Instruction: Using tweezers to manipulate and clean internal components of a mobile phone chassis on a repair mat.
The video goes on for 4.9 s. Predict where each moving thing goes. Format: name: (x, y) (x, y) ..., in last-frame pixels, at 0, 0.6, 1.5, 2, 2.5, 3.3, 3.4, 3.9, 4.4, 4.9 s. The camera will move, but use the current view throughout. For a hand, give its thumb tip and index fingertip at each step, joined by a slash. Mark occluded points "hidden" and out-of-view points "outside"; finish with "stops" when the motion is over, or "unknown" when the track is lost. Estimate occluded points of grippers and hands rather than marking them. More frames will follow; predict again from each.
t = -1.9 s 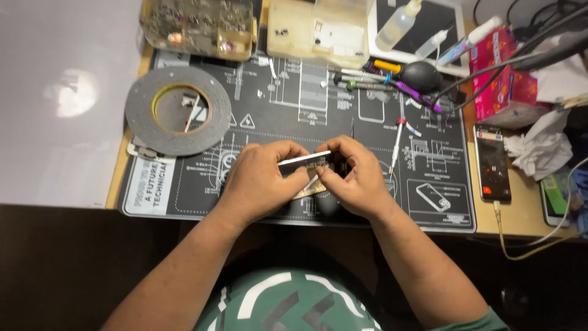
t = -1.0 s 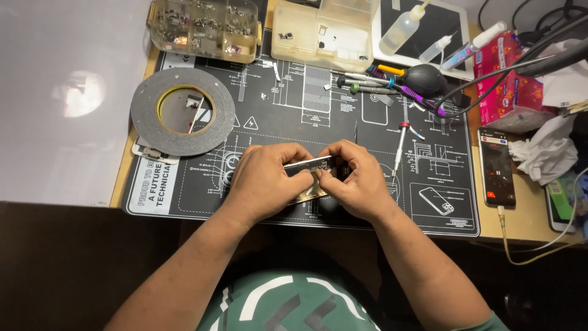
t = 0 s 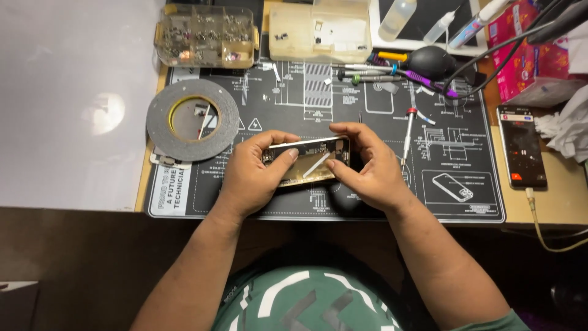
open gold phone chassis: (306, 162) (283, 174) (308, 163) (305, 158) stops
black tweezers: (361, 120) (361, 120) (375, 161) (386, 150) (349, 169) stops
left hand: (295, 151)/(298, 139) (280, 157)/(294, 133) (322, 152)/(324, 120) (287, 181)/(290, 179) (289, 185)/(293, 179) (288, 185)/(293, 177) (288, 185)/(295, 178) (290, 185)/(294, 180) (291, 185)/(293, 180) (278, 183)/(291, 179)
right hand: (330, 161)/(333, 125) (392, 139)/(390, 137) (380, 137)/(389, 120) (373, 166)/(370, 156) (326, 173)/(326, 170) (317, 173)/(315, 172) stops

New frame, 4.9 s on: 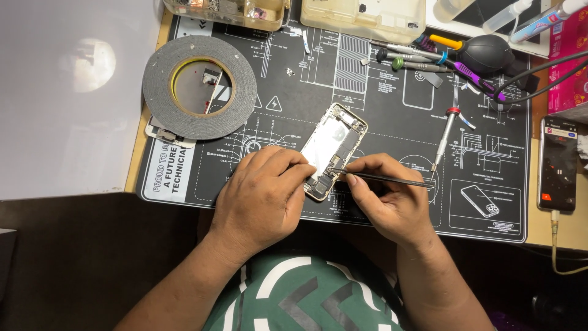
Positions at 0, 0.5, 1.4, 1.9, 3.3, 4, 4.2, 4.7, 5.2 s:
left hand: (298, 180)/(311, 175) (296, 182)/(315, 174) (297, 181)/(314, 173) (295, 178)/(306, 178) (306, 175)/(317, 140) (306, 167)/(317, 140) (307, 168)/(317, 141) (304, 170)/(316, 141) (307, 176)/(318, 141)
right hand: (349, 173)/(344, 170) (346, 171)/(341, 170) (345, 172)/(341, 172) (343, 172)/(339, 170) (354, 180)/(355, 174) stops

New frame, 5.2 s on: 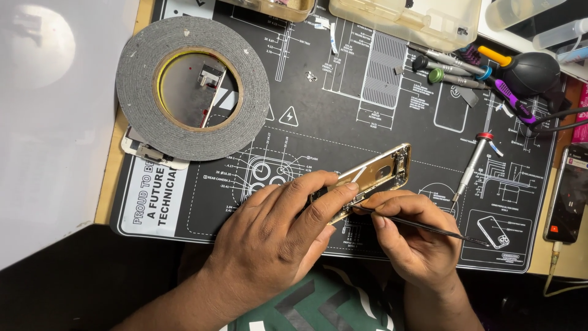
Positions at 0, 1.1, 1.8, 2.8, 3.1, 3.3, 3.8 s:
black tweezers: (417, 225) (411, 225) (412, 224) (375, 240) (369, 235) (371, 237) (372, 252)
left hand: (326, 214)/(350, 184) (325, 217)/(340, 176) (326, 216)/(340, 177) (328, 214)/(351, 187) (325, 212)/(347, 184) stops
right hand: (378, 217)/(380, 212) (371, 216)/(373, 210) (373, 215)/(374, 209) (353, 210)/(350, 206) (354, 212)/(353, 206) (355, 209)/(352, 207) (349, 217)/(351, 214)

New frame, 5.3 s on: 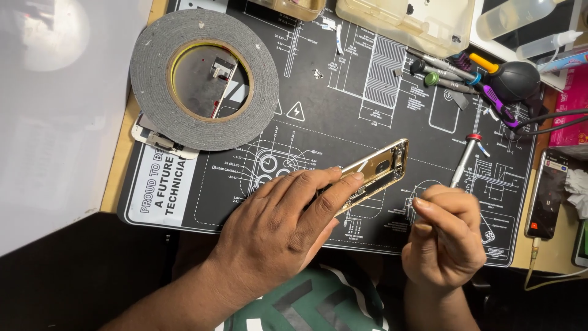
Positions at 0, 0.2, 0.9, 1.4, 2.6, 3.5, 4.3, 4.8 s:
black tweezers: (435, 230) (427, 226) (412, 201) (411, 201) (417, 192) (409, 193) (370, 236) (353, 236)
left hand: (331, 200)/(357, 176) (332, 201)/(357, 176) (330, 201)/(356, 178) (333, 200)/(357, 177) (335, 201)/(359, 182) (328, 211)/(340, 206) (315, 210)/(345, 202) (321, 205)/(338, 202)
right hand: (423, 225)/(422, 205) (402, 219)/(398, 204) (397, 203)/(390, 197) (396, 201)/(388, 196) (398, 195)/(382, 191) (392, 194)/(380, 191) (368, 205)/(365, 192) (354, 202)/(351, 189)

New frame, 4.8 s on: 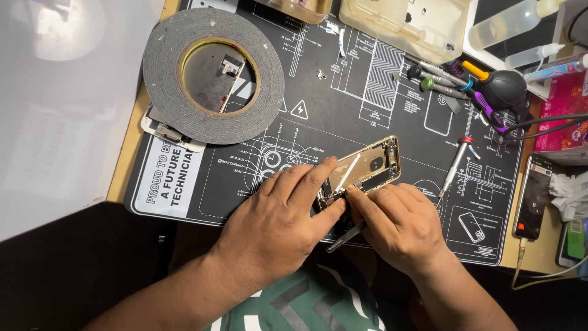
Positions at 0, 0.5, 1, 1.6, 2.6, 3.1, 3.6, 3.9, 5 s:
black tweezers: (352, 233) (344, 228) (342, 229) (370, 213) (410, 209) (406, 212) (403, 205) stops
left hand: (322, 201)/(338, 199) (320, 199)/(330, 204) (323, 204)/(332, 204) (326, 200)/(335, 198) (333, 213)/(344, 196) stops
right hand: (353, 199)/(350, 187) (349, 199)/(351, 192) (345, 200)/(349, 193) (379, 202)/(379, 188) (395, 207)/(393, 203) (385, 209)/(381, 200) (387, 204)/(382, 196) stops

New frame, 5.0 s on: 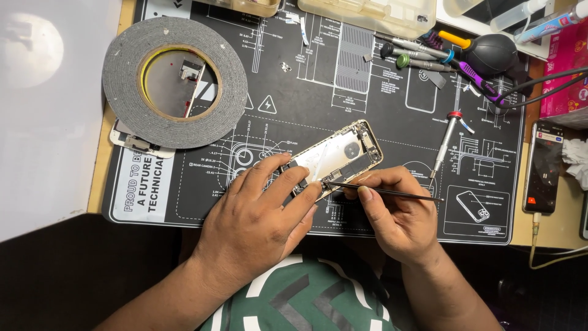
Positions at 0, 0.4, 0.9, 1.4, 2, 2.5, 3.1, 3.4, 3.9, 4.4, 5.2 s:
left hand: (310, 204)/(315, 187) (309, 205)/(317, 186) (310, 204)/(317, 185) (310, 200)/(315, 179) (312, 201)/(313, 180) (312, 201)/(313, 175) (312, 201)/(315, 180) (310, 203)/(318, 186) stops
right hand: (367, 191)/(362, 185) (366, 187)/(360, 182) (366, 191)/(363, 186) (366, 189)/(361, 184) (365, 182)/(359, 182) (365, 182)/(359, 182) (368, 181)/(365, 179) (372, 181)/(369, 179) (368, 182)/(364, 178) (366, 181)/(362, 180) (374, 184)/(345, 175)

